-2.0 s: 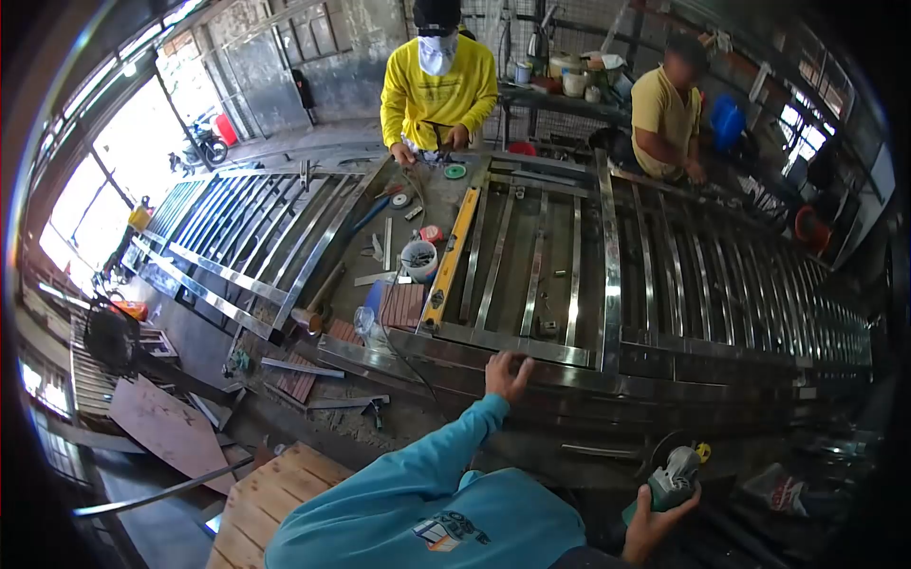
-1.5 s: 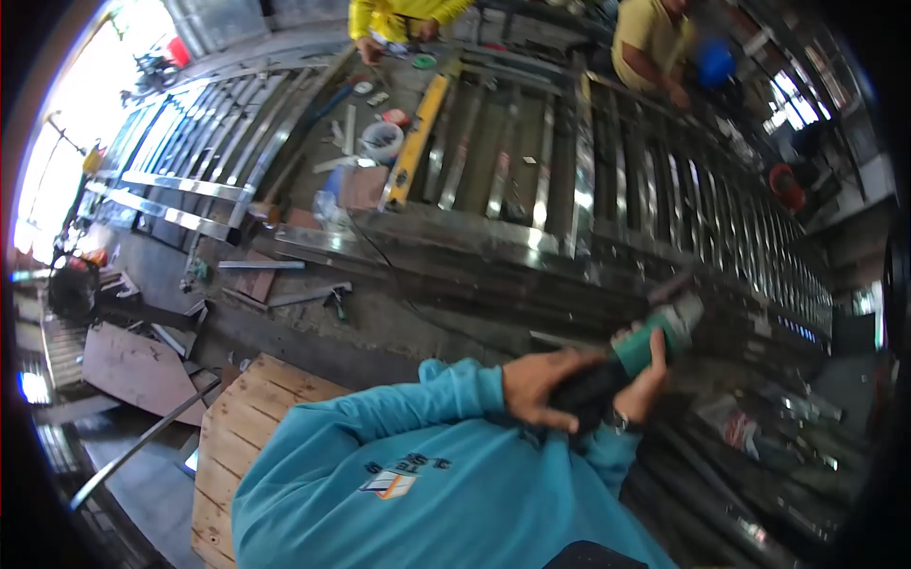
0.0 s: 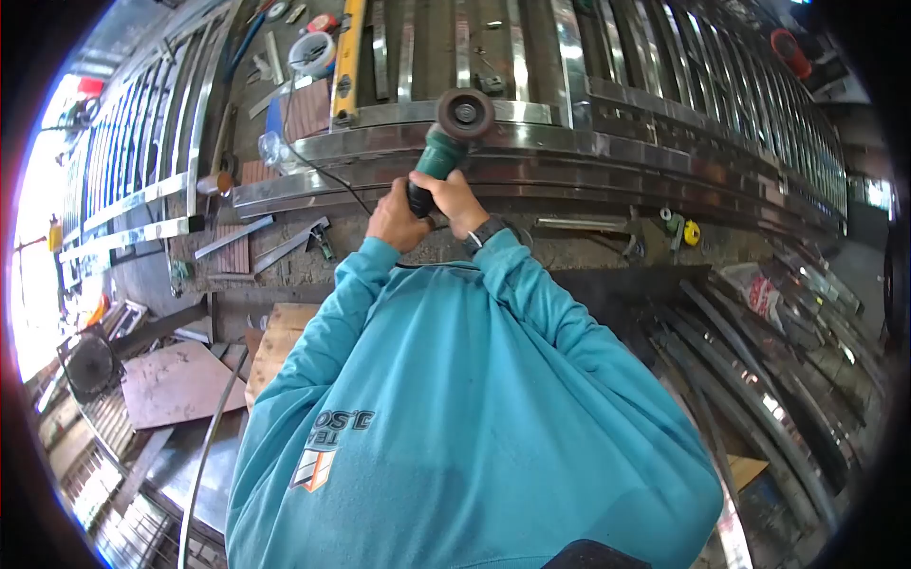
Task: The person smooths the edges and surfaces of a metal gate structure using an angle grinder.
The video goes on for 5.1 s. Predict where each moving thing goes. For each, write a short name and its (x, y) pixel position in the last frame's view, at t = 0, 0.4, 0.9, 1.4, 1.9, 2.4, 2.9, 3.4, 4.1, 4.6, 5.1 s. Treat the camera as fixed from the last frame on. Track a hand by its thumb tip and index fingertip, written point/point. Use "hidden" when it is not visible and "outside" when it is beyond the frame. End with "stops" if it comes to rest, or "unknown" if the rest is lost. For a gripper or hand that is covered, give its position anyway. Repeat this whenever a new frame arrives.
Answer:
green angle grinder: (446, 148) (440, 148) (428, 148) (407, 149) (402, 152) (394, 158) (390, 171) (385, 174) (362, 177) stops
left hand: (428, 220)/(407, 188) (434, 218)/(412, 185) (437, 201)/(418, 181) (417, 204)/(395, 183) (411, 204)/(388, 181) (407, 202)/(387, 180) (405, 206)/(390, 185) (402, 205)/(390, 187) (389, 205)/(375, 193) (388, 198)/(373, 182) (390, 203)/(377, 189)
right hand: (414, 173)/(418, 172) (412, 174)/(426, 165) (412, 178)/(424, 160) outside outside outside (525, 68)/(531, 65) (541, 89)/(549, 87) (503, 50)/(509, 50) (519, 62)/(525, 63) (521, 89)/(526, 92)

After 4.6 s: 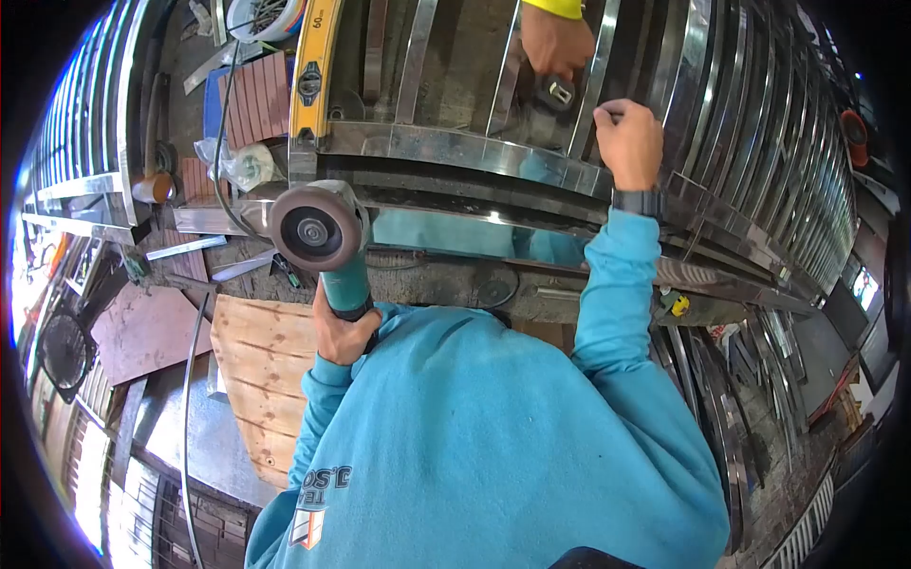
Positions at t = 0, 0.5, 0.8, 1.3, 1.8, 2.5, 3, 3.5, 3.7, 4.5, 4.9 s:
green angle grinder: (336, 262) (337, 258) (337, 261) (339, 258) (336, 248) (341, 244) (325, 279) (231, 419) (210, 456) (367, 308) (426, 285)
left hand: (372, 312)/(351, 271) (373, 310)/(356, 280) (375, 311)/(358, 280) (375, 313)/(354, 276) (371, 311)/(356, 287) (365, 298)/(350, 278) (339, 341)/(326, 309) (275, 455)/(263, 422) (258, 480)/(244, 448) (331, 344)/(342, 297) (383, 312)/(400, 273)
right hand: (597, 111)/(603, 112) (583, 164)/(587, 165) (538, 124)/(542, 124) (515, 107)/(525, 101) (593, 319)/(599, 309) (505, 364)/(503, 360) (513, 371)/(514, 361) (441, 298)/(462, 289) (419, 291)/(432, 284) (443, 376)/(452, 357) (435, 376)/(444, 359)

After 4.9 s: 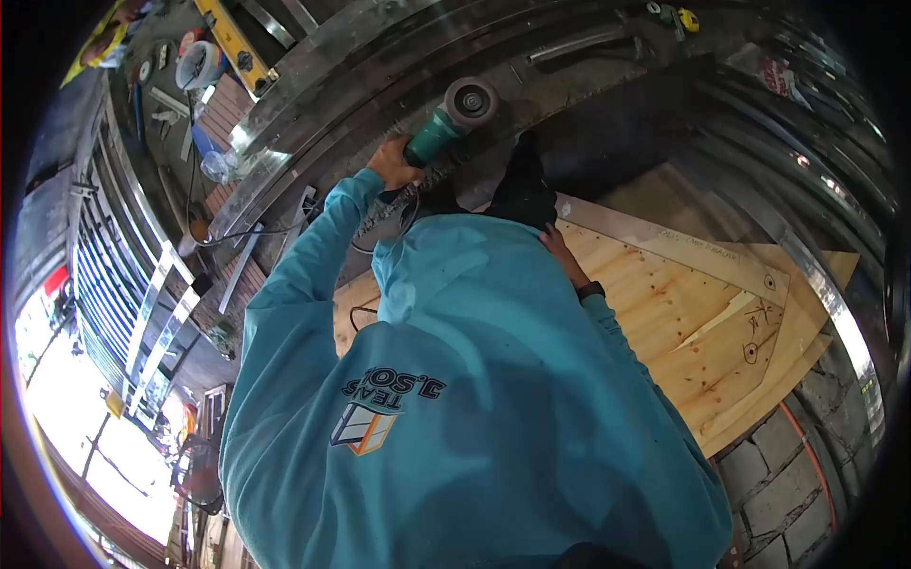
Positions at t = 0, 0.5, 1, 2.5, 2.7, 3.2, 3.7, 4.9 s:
short thin metal rod: (515, 74) (515, 74) (515, 74) hidden hidden hidden (556, 57) hidden
right hand: (535, 235)/(540, 224) (558, 223)/(565, 233) (559, 198)/(563, 210) (532, 81)/(535, 70) (531, 74)/(534, 65) (527, 78)/(528, 70) (543, 55)/(548, 54) (579, 62)/(582, 72)

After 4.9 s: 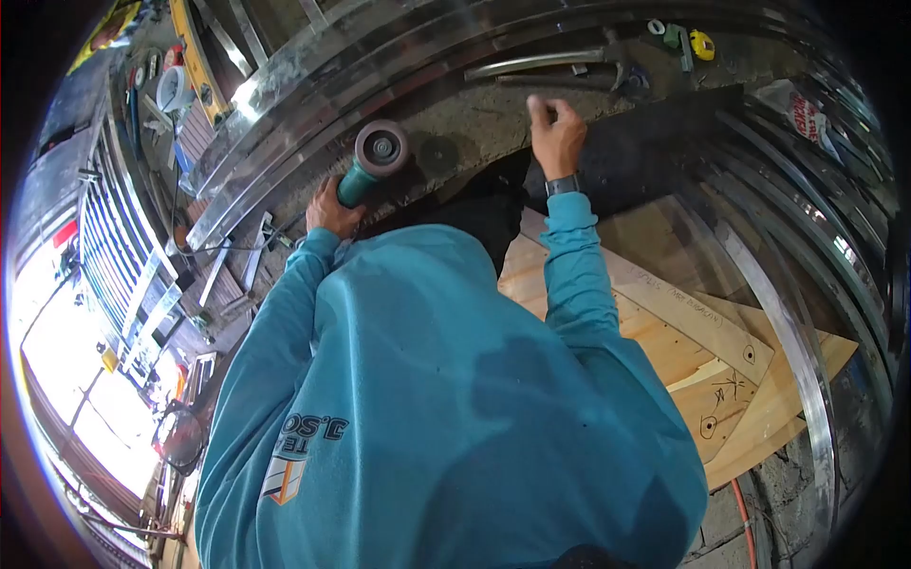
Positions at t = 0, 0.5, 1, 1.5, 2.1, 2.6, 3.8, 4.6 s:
short thin metal rod: hidden hidden (506, 92) (522, 80) (472, 112) stops
right hand: (532, 99)/(539, 109) (485, 107)/(496, 100) (506, 94)/(501, 94) (537, 81)/(527, 74) (527, 113)/(535, 112) (505, 88)/(517, 90) (488, 137)/(498, 97) (474, 126)/(501, 87)

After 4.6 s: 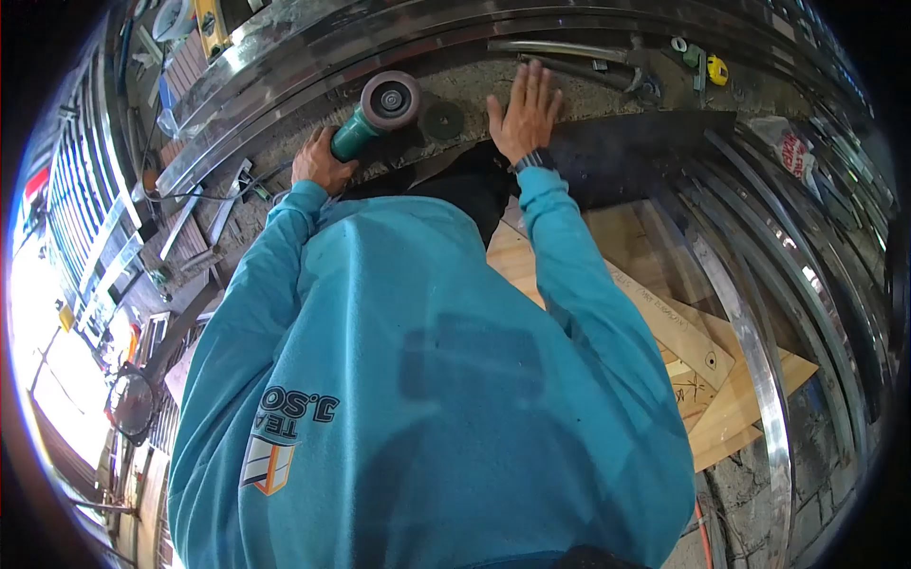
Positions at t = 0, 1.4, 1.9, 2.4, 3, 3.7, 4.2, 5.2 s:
right hand: (488, 98)/(524, 66) (470, 108)/(509, 77) (481, 144)/(516, 112) (473, 112)/(506, 82) (468, 119)/(504, 90) (494, 107)/(539, 81) (472, 102)/(503, 70) (496, 114)/(505, 85)

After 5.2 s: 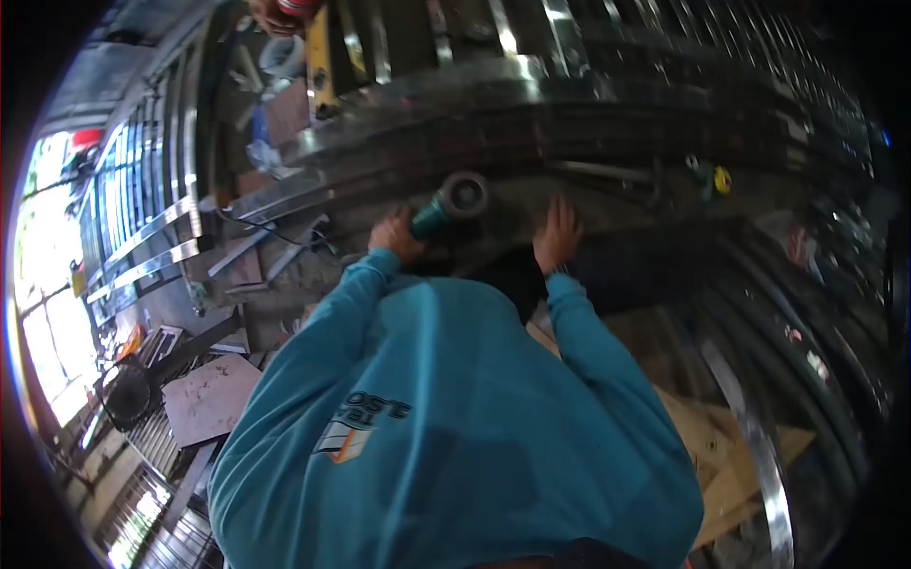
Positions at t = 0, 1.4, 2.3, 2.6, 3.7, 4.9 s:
right hand: (543, 222)/(553, 199) (496, 66)/(461, 80) (464, 67)/(433, 75) (460, 67)/(431, 79) (464, 61)/(442, 62) (526, 95)/(519, 94)

